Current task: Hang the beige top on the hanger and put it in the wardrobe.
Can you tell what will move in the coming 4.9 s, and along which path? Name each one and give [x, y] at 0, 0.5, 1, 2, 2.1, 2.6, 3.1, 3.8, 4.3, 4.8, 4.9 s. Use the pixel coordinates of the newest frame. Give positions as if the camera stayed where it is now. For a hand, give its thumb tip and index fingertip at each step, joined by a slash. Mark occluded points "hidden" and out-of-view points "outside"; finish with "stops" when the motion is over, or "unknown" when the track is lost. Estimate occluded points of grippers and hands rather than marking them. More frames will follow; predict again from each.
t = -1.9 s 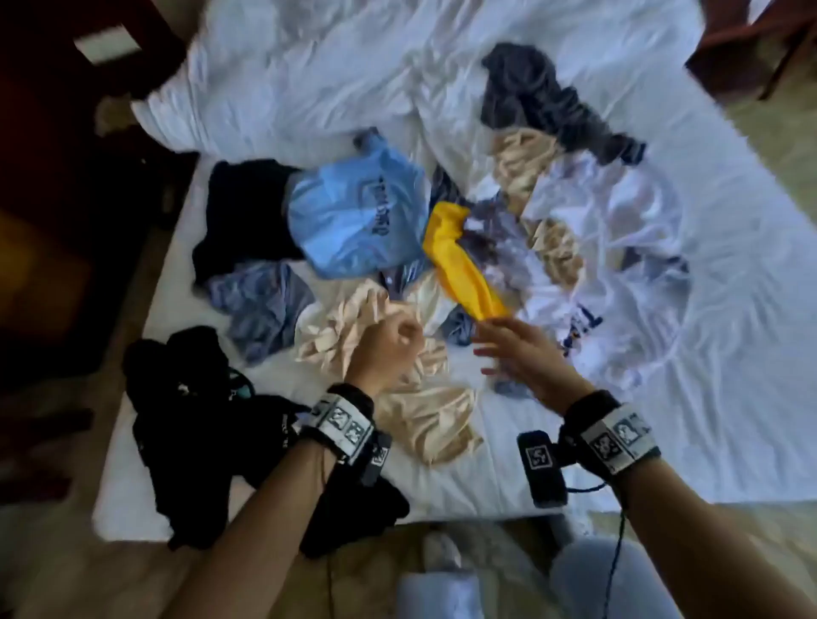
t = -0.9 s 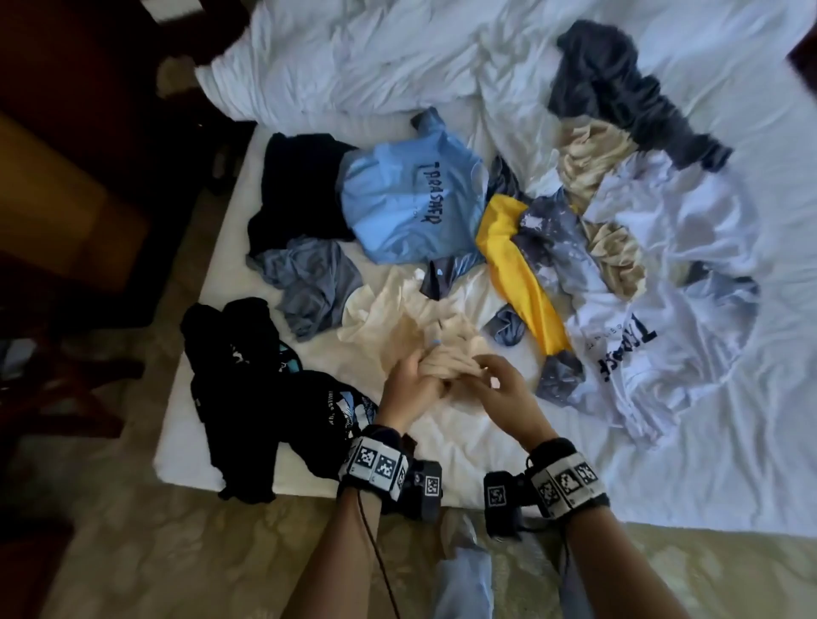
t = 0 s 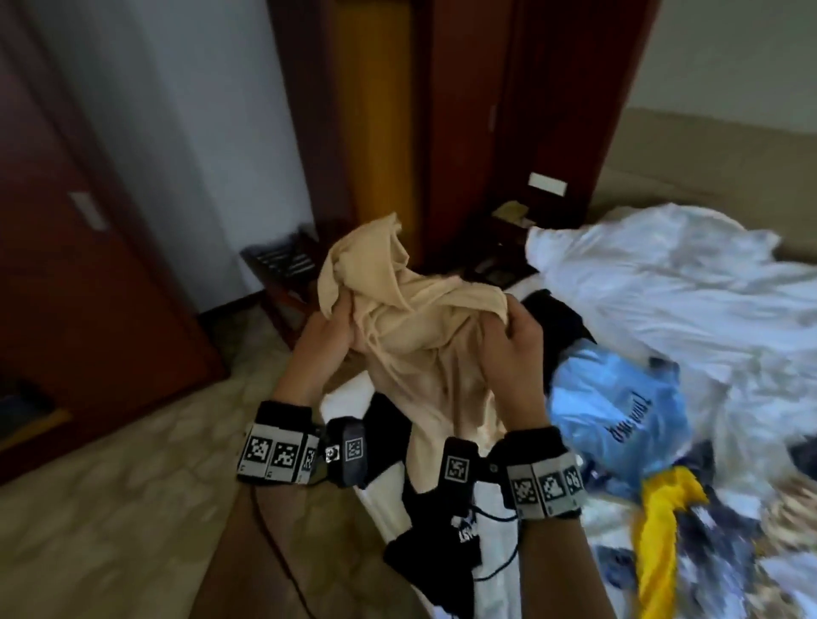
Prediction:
beige top: [421, 338] [214, 295] [96, 239] outside outside outside outside outside outside outside outside
left hand: [348, 274]/[369, 292] [205, 254]/[206, 255] [28, 149]/[27, 149] outside outside outside outside outside outside outside outside
right hand: [488, 309]/[472, 305] [211, 246]/[202, 233] [136, 238]/[138, 240] outside outside outside outside outside outside outside outside

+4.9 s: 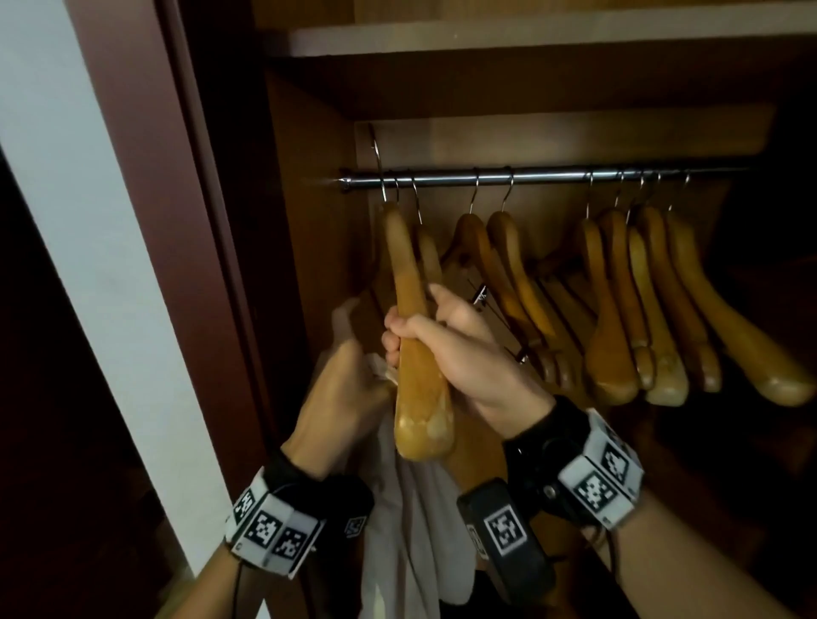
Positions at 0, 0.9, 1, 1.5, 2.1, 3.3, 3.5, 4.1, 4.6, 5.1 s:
beige top: [408, 523] outside outside outside outside outside outside outside outside outside
wide wooden hanger: [414, 313] [694, 436] [815, 489] outside outside outside outside outside outside outside
left hand: [413, 370]/[368, 296] [616, 421]/[617, 367] outside/[735, 418] outside outside outside outside outside outside [799, 611]/outside
right hand: [387, 324]/[391, 310] [694, 506]/[697, 459] [769, 512]/[770, 486] outside outside outside outside outside outside outside

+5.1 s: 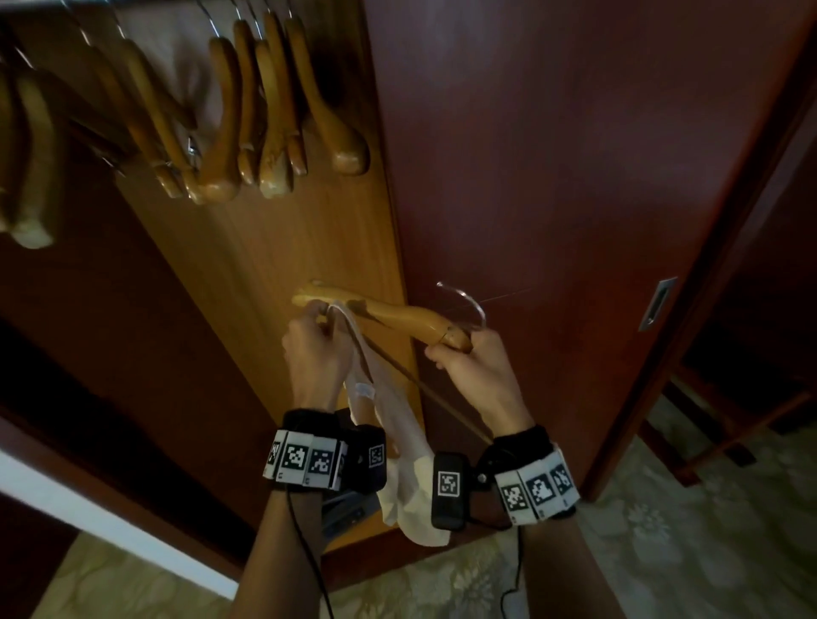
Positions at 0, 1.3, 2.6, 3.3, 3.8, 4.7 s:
beige top: [402, 447] [363, 405] [416, 429] [388, 439] [384, 448] [386, 432]
wide wooden hanger: [440, 332] [411, 334] [418, 328] [367, 334] [328, 322] [279, 313]
left hand: [335, 305]/[343, 319] [386, 310]/[398, 315] [465, 327]/[441, 289] [358, 292]/[359, 325] [305, 280]/[309, 323] [240, 281]/[277, 296]
right hand: [427, 350]/[427, 352] [386, 326]/[401, 307] [400, 338]/[427, 300] [381, 366]/[383, 317] [534, 310]/[491, 326] [419, 375]/[415, 363]

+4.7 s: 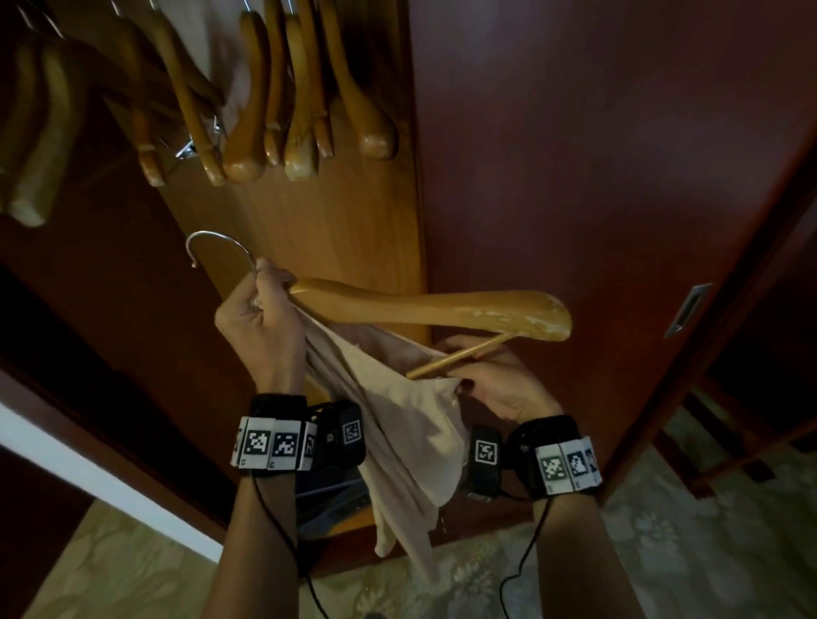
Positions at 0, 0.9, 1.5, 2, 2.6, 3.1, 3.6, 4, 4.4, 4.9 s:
beige top: [402, 428] [404, 432] [385, 418] [425, 424] [432, 423] [441, 412] [423, 414] [407, 404] [410, 423] [405, 419]
wide wooden hanger: [300, 300] [315, 312] [343, 317] [382, 329] [425, 329] [472, 318] [489, 314] [501, 308] [473, 315] [463, 315]
left hand: [262, 264]/[299, 282] [292, 273]/[302, 313] [324, 275]/[326, 309] [383, 294]/[390, 310] [423, 294]/[424, 321] [405, 291]/[405, 344] [344, 292]/[344, 316] [265, 302]/[285, 340] [340, 281]/[361, 301] [359, 292]/[374, 306]
right hand: [437, 371]/[434, 358] [497, 349]/[497, 340] [440, 331]/[441, 335] [445, 315]/[430, 289] [431, 301]/[427, 329] [516, 276]/[483, 330] [544, 281]/[510, 329] [565, 288]/[524, 326] [530, 289]/[497, 331] [516, 286]/[490, 329]

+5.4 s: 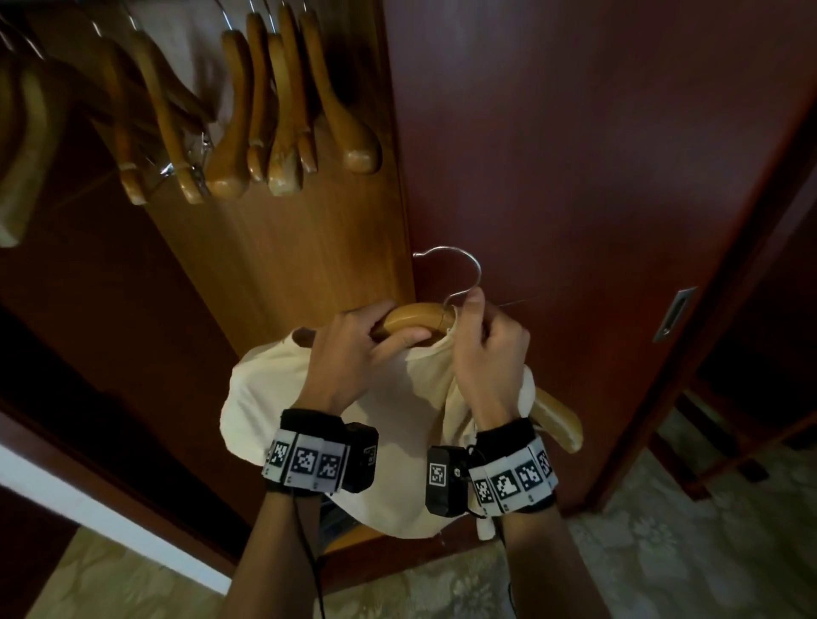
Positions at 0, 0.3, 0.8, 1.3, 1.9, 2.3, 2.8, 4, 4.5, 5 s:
beige top: [396, 428] [400, 416] [389, 423] [388, 433] [393, 456] [403, 452] [378, 448] [89, 342] [48, 271] [51, 302]
wide wooden hanger: [428, 319] [379, 294] [353, 289] [350, 295] [400, 334] [427, 325] [390, 317] [27, 199] outside outside
wooden hanger with clips: [8, 121] [8, 121] [8, 121] [8, 121] [8, 121] [8, 121] [8, 121] outside outside outside
pale wooden hanger: [34, 147] [34, 147] [34, 147] [34, 147] [34, 147] [34, 147] [34, 147] outside [50, 111] [46, 105]
left hand: [425, 327]/[405, 329] [363, 295]/[362, 295] [328, 281]/[326, 287] [329, 290]/[323, 301] [408, 349]/[386, 337] [382, 377]/[341, 345] [378, 359]/[357, 331] outside [86, 195]/[49, 169] [42, 162]/[48, 163]
right hand: [473, 293]/[450, 330] [516, 302]/[511, 346] [564, 325]/[516, 342] [536, 307]/[519, 317] [409, 322]/[404, 320] [429, 302]/[426, 301] [391, 298]/[391, 296] outside/[47, 227] outside/[17, 158] outside/[11, 222]

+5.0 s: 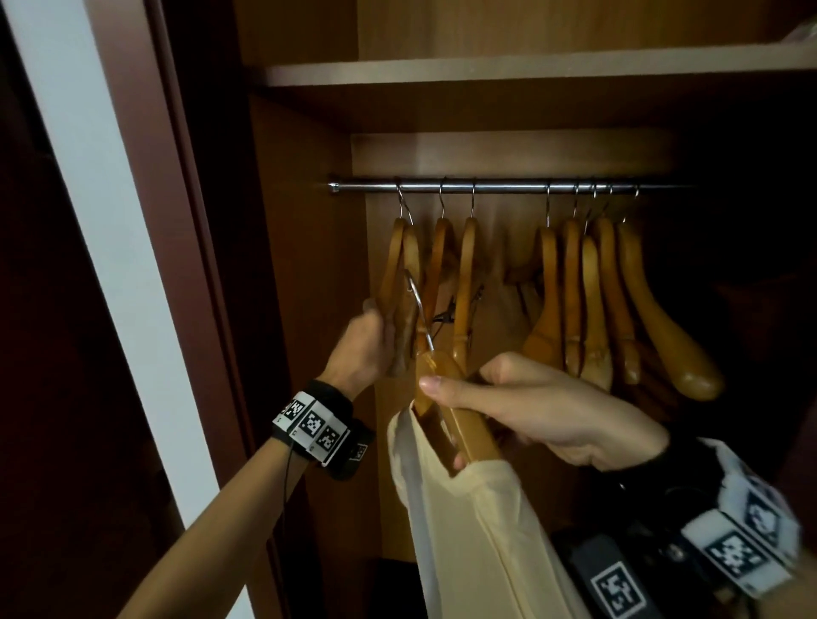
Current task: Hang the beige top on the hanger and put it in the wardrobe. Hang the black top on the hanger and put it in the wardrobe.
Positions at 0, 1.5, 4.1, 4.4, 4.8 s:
beige top: [479, 536] [381, 413] [391, 462] hidden hidden
wide wooden hanger: [443, 383] [389, 244] [394, 276] hidden hidden
wooden hanger with clips: [392, 274] [284, 216] hidden hidden hidden
pale wooden hanger: [411, 274] hidden [442, 314] hidden hidden
left hand: [388, 315]/[384, 313] [293, 279]/[296, 289] unknown
right hand: [425, 382]/[440, 419] [369, 218]/[395, 231] unknown

